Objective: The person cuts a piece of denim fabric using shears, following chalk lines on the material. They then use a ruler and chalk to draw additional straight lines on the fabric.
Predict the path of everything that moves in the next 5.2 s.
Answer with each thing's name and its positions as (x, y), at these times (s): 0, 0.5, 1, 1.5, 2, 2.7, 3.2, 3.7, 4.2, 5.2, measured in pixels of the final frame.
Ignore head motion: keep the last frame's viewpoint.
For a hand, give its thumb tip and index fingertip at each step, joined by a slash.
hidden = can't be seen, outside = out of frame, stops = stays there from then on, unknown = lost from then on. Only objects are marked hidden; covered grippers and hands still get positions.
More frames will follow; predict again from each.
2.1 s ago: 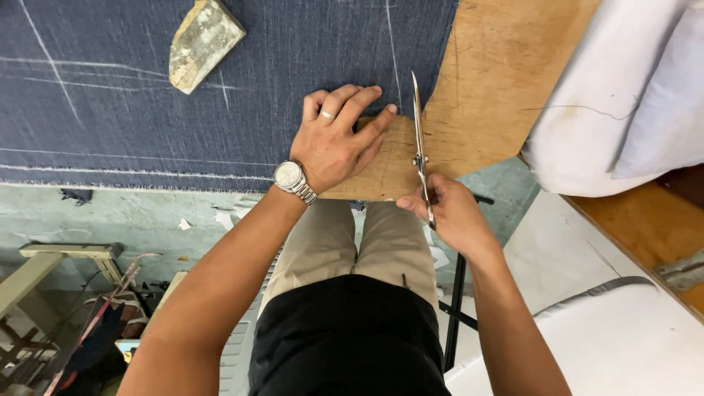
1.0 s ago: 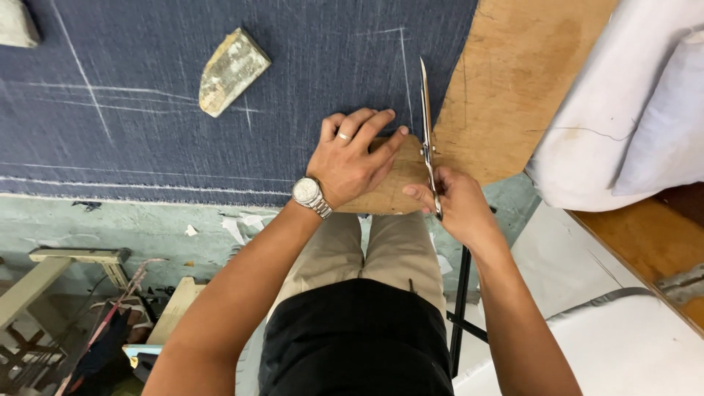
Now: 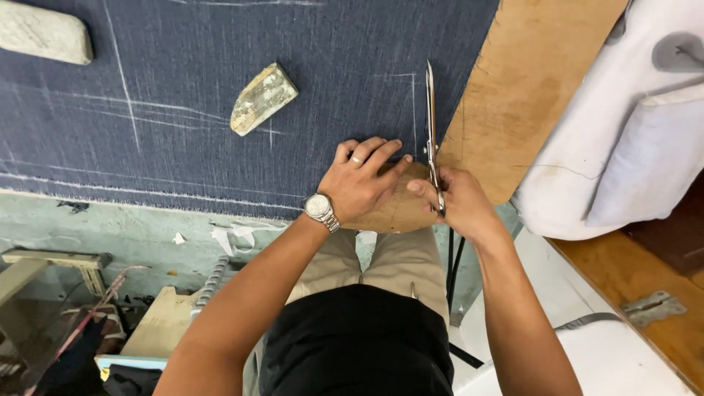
large metal tailor's shears: (432, 147) (481, 133) (521, 62) (528, 15) (528, 21) (519, 47) (503, 72) (501, 70) (482, 75) (446, 88)
left hand: (400, 175)/(408, 161) (422, 168)/(422, 149) (432, 119)/(431, 104) (432, 119)/(429, 104) (432, 119)/(430, 104) (430, 122)/(431, 107) (430, 120)/(429, 103) stops
right hand: (407, 183)/(424, 198) (492, 170)/(502, 178) (562, 102)/(584, 80) (587, 38)/outside (585, 47)/outside (573, 80)/(601, 39) (537, 117)/(575, 71) (535, 112)/(572, 76) (511, 121)/(548, 79) (472, 139)/(510, 95)

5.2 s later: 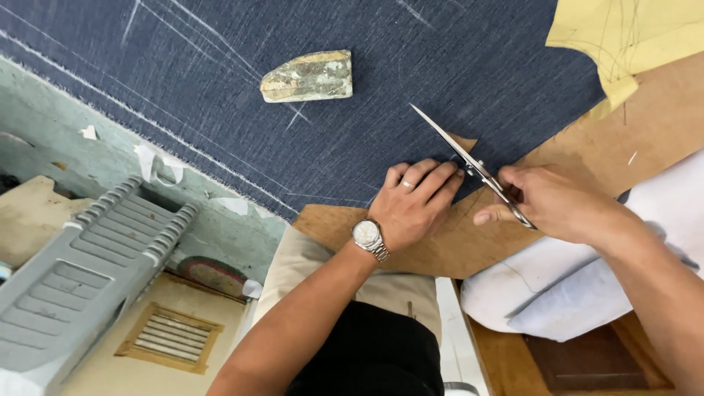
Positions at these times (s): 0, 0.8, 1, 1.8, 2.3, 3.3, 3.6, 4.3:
large metal tailor's shears: (473, 165) (445, 171) (436, 171) (391, 169) (368, 157) (356, 134) (351, 137) (329, 91)
mottled wedge-shaped stone weight: (309, 77) (341, 98) (337, 104) (319, 133) stops
left hand: (447, 189)/(461, 174) (337, 106)/(361, 82) (322, 147)/(353, 144) (358, 55)/(375, 12) (354, 59)/(374, 14) (352, 56)/(379, 16) (351, 55)/(379, 17) (352, 46)/(379, 15)
right hand: (472, 222)/(522, 205) (429, 217)/(471, 223) (418, 221)/(452, 224) (360, 203)/(399, 225) (328, 185)/(365, 215) (311, 150)/(325, 188) (302, 149)/(318, 193) (266, 75)/(264, 131)

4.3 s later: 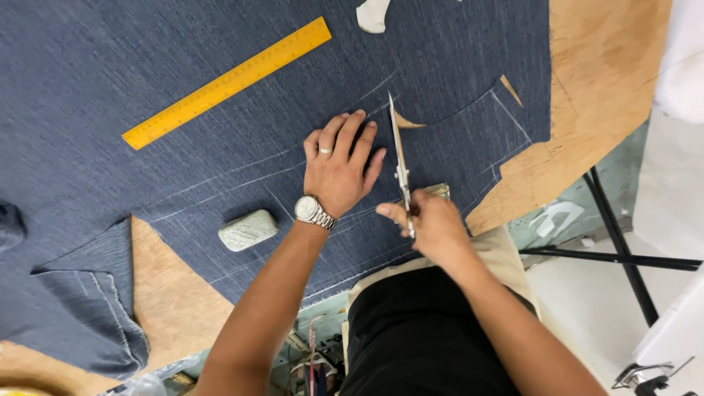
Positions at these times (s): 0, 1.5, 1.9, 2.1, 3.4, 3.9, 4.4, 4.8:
large metal tailor's shears: (401, 173) (467, 106) (488, 43) (490, 24) (443, 44) (425, 52) (391, 80) (379, 93)
left hand: (384, 148)/(375, 123) (427, 124)/(405, 101) (426, 119)/(403, 104) (425, 122)/(403, 105) (417, 132)/(401, 116) (414, 133)/(400, 114) (405, 136)/(397, 115) (405, 138)/(398, 113)
right hand: (376, 210)/(404, 225) (493, 135)/(512, 146) (546, 52)/(563, 36) (544, 46)/outside (508, 65)/(509, 4) (483, 74)/(488, 10) (443, 108)/(446, 46) (424, 122)/(436, 69)

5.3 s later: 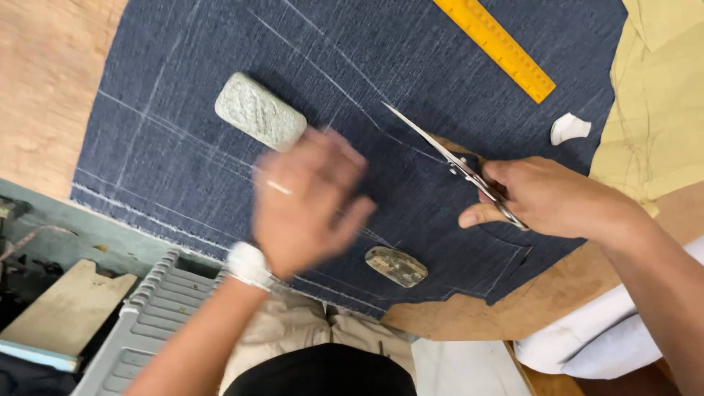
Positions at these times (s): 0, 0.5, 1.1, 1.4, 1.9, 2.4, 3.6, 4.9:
large metal tailor's shears: (458, 165) (442, 153) (420, 133) (407, 118) (385, 86) (368, 62) outside (561, 323)
left hand: (368, 198)/(358, 163) (297, 140)/(261, 51) (309, 133)/(262, 52) (308, 132)/(261, 48) (310, 128)/(267, 44) (312, 129)/(269, 43) (311, 119)/(269, 41) (388, 294)/(402, 239)
right hand: (460, 226)/(504, 207) (439, 213)/(482, 205) (418, 192)/(465, 185) (412, 173)/(458, 165) (380, 154)/(428, 142) (366, 129)/(420, 117) (307, 79)/(362, 76) (519, 322)/(518, 330)

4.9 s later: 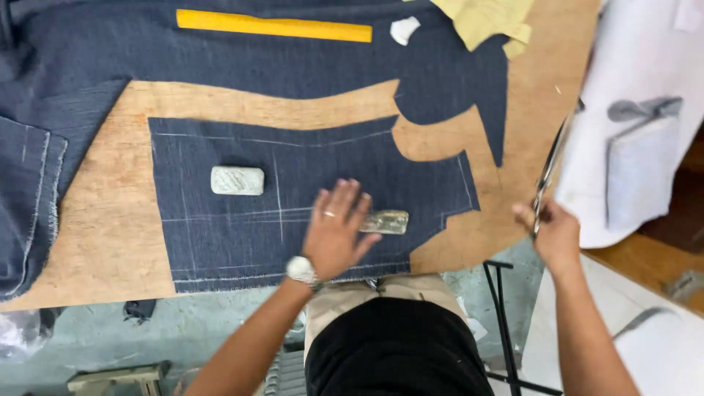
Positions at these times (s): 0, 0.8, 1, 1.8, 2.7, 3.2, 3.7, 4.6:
large metal tailor's shears: (543, 185) (541, 134) (542, 138) (542, 138) (547, 142) (539, 144) (542, 144) (536, 158)
mottled wedge-shaped stone weight: (384, 222) (387, 210) (370, 211) (385, 192) (396, 204) stops
left hand: (381, 235)/(368, 196) (383, 225)/(387, 200) (373, 226)/(365, 200) (386, 206)/(376, 182) (375, 325)/(352, 308) (317, 346)/(293, 328) (274, 350)/(255, 333) (379, 322)/(361, 307)
right hand: (515, 206)/(523, 213) (512, 159)/(523, 155) (455, 180)/(470, 167) (460, 178)/(474, 160) (516, 171)/(522, 160) (526, 159)/(536, 155) (518, 152)/(535, 151) (442, 87)/(447, 72)

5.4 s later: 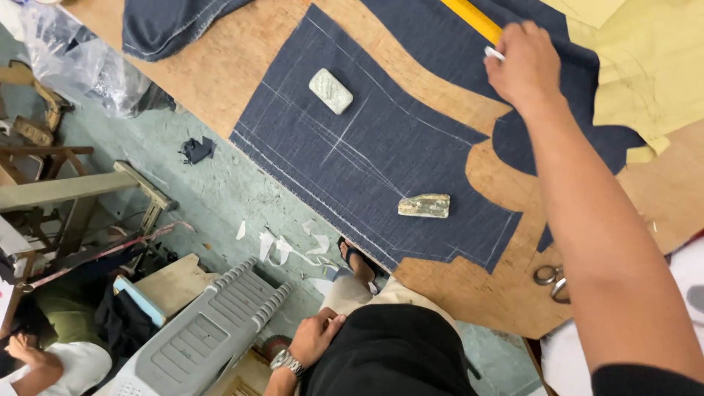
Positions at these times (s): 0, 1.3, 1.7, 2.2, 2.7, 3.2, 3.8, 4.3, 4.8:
pale green rounded stone weight: (330, 91) (330, 91) (331, 106) (317, 112) (289, 104) (330, 97) (292, 94) (241, 70) (241, 70)
yellow ruler: (473, 17) (466, 208) (439, 189) (444, 170) (414, 105) (426, 90) (471, 91) (350, 81) (341, 65)
white tailor's chalk: (494, 53) (428, 266) (425, 255) (448, 236) (456, 160) (463, 150) (490, 159) (404, 119) (402, 104)
left hand: (342, 316)/(338, 323) (311, 81)/(318, 52) (326, 101)/(346, 96) (327, 132)/(322, 104) (307, 125)/(290, 101) (350, 126)/(343, 99) (319, 129)/(306, 103) (317, 96)/(296, 66) (358, 90)/(334, 52)
right hand: (490, 56)/(501, 51) (424, 271)/(435, 269) (419, 260)/(429, 258) (443, 243)/(452, 237) (455, 168)/(464, 162) (463, 155)/(471, 151) (487, 162)/(497, 164) (404, 131)/(409, 123) (410, 121)/(420, 105)

